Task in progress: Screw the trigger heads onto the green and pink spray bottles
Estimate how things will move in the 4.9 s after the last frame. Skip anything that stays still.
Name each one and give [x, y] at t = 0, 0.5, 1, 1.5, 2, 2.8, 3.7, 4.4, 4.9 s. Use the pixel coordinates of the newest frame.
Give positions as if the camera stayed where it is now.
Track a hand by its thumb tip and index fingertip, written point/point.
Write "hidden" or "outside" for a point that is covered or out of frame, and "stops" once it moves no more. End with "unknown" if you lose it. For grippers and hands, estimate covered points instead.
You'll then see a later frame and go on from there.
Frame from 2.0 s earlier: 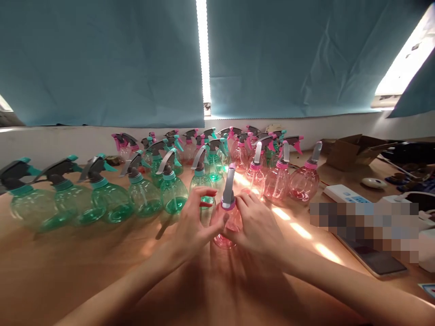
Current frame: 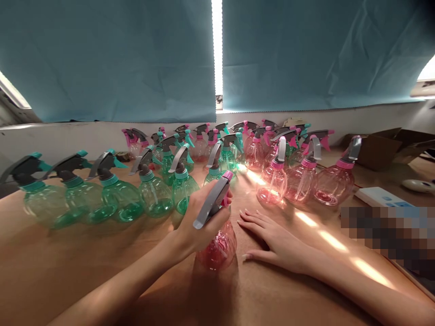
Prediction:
left hand: [223, 210]/[227, 208] [226, 207]/[237, 192] [228, 205]/[232, 197] [230, 204]/[234, 194] [226, 206]/[232, 198] [225, 210]/[230, 204] [227, 207]/[234, 197] stops

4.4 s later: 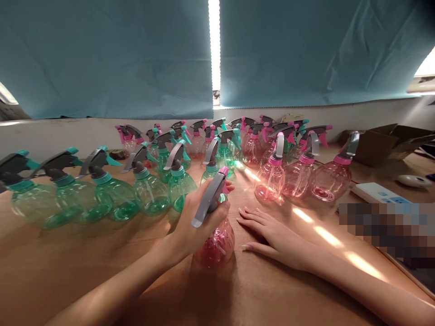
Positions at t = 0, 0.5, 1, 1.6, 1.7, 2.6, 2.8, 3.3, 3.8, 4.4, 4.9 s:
left hand: [226, 203]/[229, 195] [226, 203]/[230, 196] [225, 203]/[230, 194] [223, 206]/[223, 205] [223, 206]/[220, 207] [231, 204]/[234, 182] [232, 206]/[235, 183] [231, 209]/[235, 179] [231, 211]/[235, 189] [223, 211]/[232, 197] [224, 211]/[231, 199]

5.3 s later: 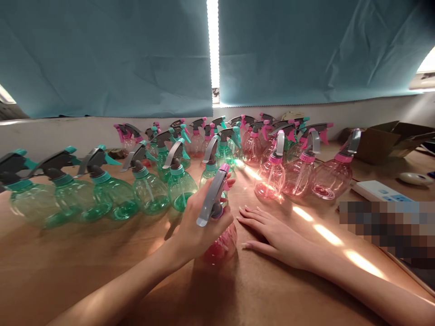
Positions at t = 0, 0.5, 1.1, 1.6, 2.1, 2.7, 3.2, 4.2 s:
left hand: [226, 208]/[233, 178] [228, 206]/[232, 178] [228, 204]/[233, 178] [228, 204]/[233, 179] [223, 207]/[231, 187] [224, 210]/[227, 203] [225, 207]/[232, 185] [226, 206]/[234, 184]

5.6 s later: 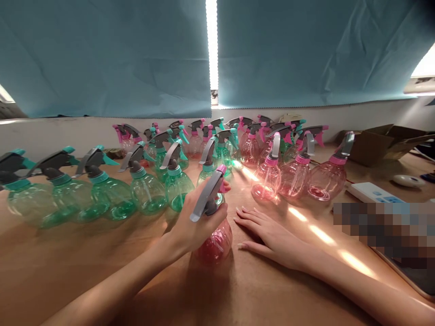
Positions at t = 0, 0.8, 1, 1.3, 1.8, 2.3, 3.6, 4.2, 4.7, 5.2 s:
pink spray bottle with grey trigger head: [212, 226] [238, 213] [244, 205] [243, 189] [238, 177] stops
pink spray bottle with grey trigger head: [268, 174] [268, 174] [268, 174] [268, 174] [268, 174] [268, 174] [275, 201] [242, 222] [227, 231] [215, 231]
left hand: [225, 204]/[228, 190] [255, 188]/[248, 175] [262, 177]/[254, 172] [255, 182]/[242, 156] [225, 211]/[227, 206] [227, 218]/[231, 215] [255, 213]/[249, 207] [262, 194]/[252, 179] [240, 200]/[236, 190] [224, 210]/[224, 203]
right hand: [240, 248]/[233, 220] [238, 240]/[236, 198] [235, 224]/[239, 190] [236, 205]/[241, 177] [232, 187]/[241, 173] [245, 183]/[251, 167] [265, 203]/[278, 192] [228, 257]/[240, 201] [223, 266]/[222, 207] [239, 242]/[230, 216]

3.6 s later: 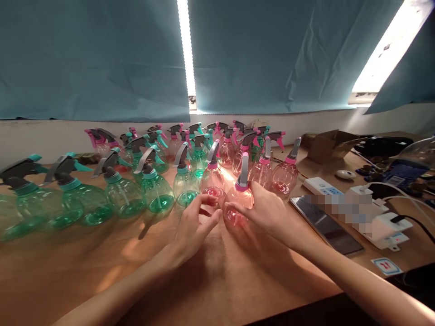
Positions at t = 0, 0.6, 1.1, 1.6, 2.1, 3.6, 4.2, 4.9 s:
pink spray bottle with grey trigger head: [240, 198] [208, 218] [195, 226] [183, 227] [184, 225] stops
left hand: [220, 210]/[217, 204] [223, 193]/[217, 181] [205, 199]/[203, 191] [191, 209]/[191, 202] [193, 208]/[193, 201] [193, 204]/[191, 200] stops
right hand: [230, 200]/[243, 190] [197, 248]/[208, 200] [193, 256]/[193, 207] [210, 236]/[204, 214] [212, 248]/[207, 219] [213, 236]/[210, 215] [214, 234]/[212, 212] unknown

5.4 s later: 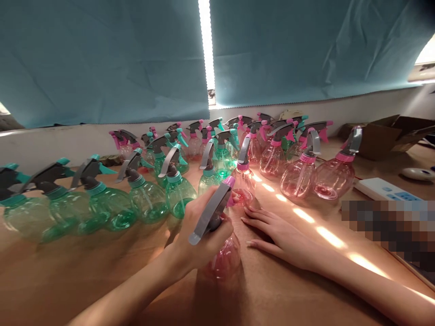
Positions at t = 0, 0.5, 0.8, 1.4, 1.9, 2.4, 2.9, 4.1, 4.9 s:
pink spray bottle with grey trigger head: [218, 242] [216, 243] [217, 232] stops
left hand: [225, 220]/[221, 216] [223, 219]/[218, 218] [224, 210]/[224, 206] [233, 210]/[235, 182] [234, 214]/[234, 183] [232, 217]/[238, 182] [227, 219]/[234, 201] [231, 213]/[235, 185] [231, 212]/[234, 186]

